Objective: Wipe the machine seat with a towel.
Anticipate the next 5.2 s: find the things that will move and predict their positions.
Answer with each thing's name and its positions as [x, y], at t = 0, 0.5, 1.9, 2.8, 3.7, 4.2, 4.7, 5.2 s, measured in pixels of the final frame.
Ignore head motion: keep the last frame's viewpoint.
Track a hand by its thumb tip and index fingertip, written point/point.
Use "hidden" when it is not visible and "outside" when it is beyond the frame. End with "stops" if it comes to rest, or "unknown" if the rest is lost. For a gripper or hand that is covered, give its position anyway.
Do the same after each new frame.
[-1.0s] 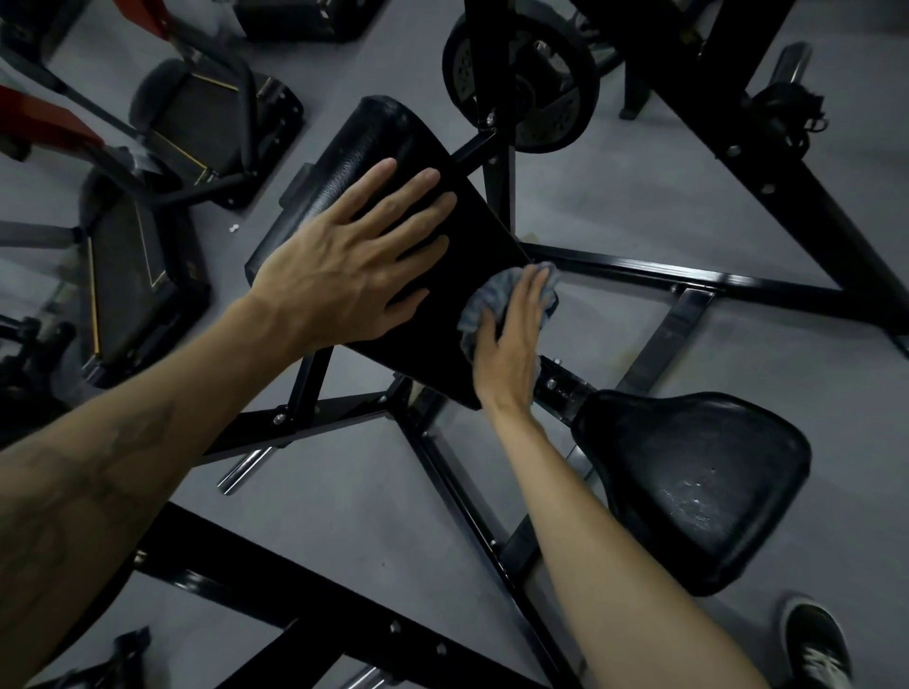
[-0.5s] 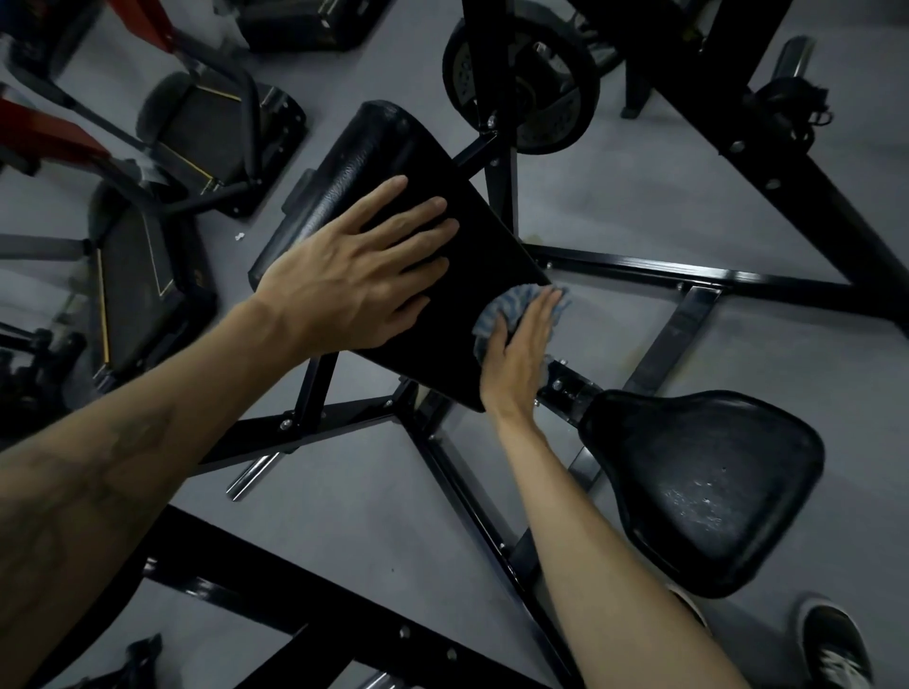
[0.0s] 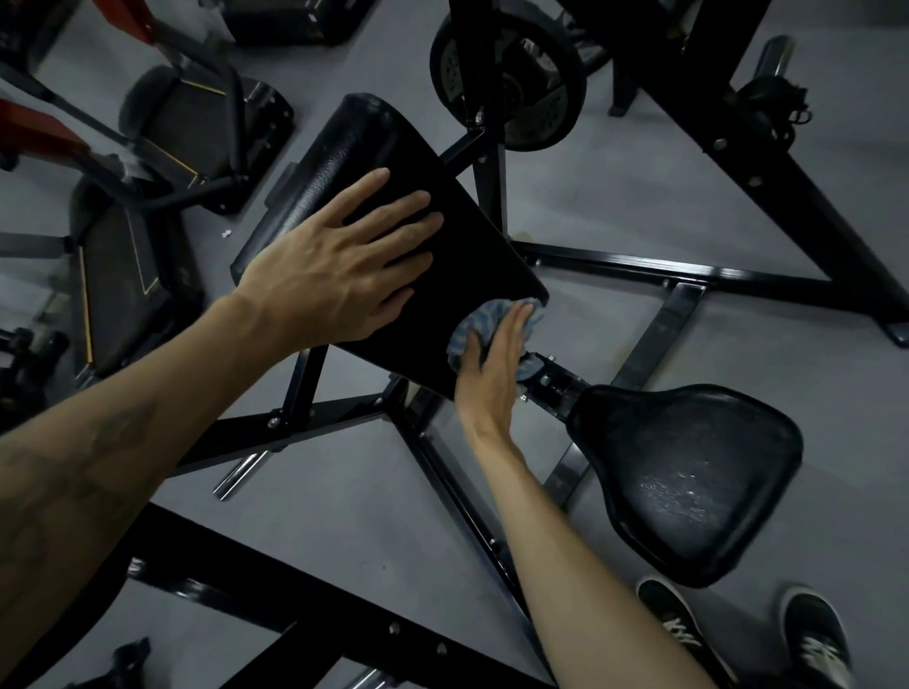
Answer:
blue-grey towel: [489, 331] [469, 358] [462, 381] [448, 367] [460, 320] [511, 274] [577, 211] [804, 110]
left hand: [412, 275]/[424, 239] [410, 266]/[424, 235] [410, 264]/[421, 235] [411, 263]/[419, 235] [407, 263]/[416, 230] [403, 247]/[409, 199] [491, 239]/[455, 181] [731, 164]/[649, 76]
right hand: [470, 331]/[519, 303] [448, 359]/[497, 318] [443, 373]/[495, 350] [427, 364]/[482, 335] [439, 316]/[481, 279] [519, 285]/[522, 237] [598, 221]/[585, 165] [839, 124]/[813, 42]

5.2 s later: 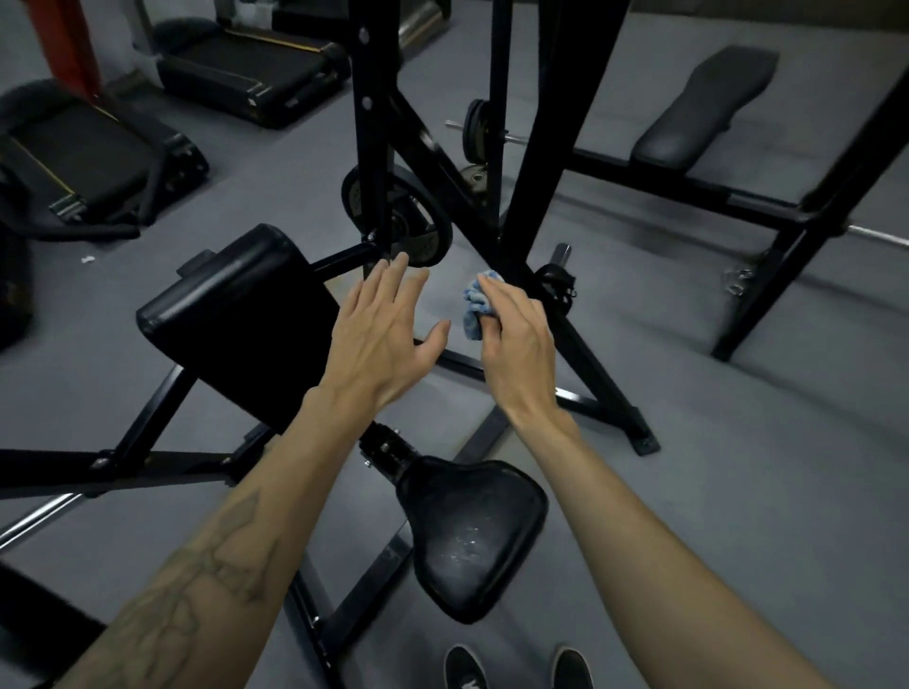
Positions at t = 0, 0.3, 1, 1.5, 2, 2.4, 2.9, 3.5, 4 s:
blue-grey towel: [479, 304] [509, 293] [472, 323] [465, 325] [427, 411] [387, 553] outside [462, 540] [461, 516]
left hand: [443, 321]/[418, 272] [472, 326]/[440, 274] [446, 371]/[407, 318] [444, 370]/[398, 322] [429, 475]/[352, 443] [395, 633]/[297, 615] outside [474, 617]/[400, 594] [469, 553]/[431, 538]
right hand: [489, 314]/[483, 278] [521, 300]/[511, 262] [483, 328]/[471, 291] [476, 327]/[461, 293] [443, 406]/[409, 377] [404, 548]/[360, 516] outside/[347, 687] [475, 542]/[436, 521] [469, 517]/[449, 503]

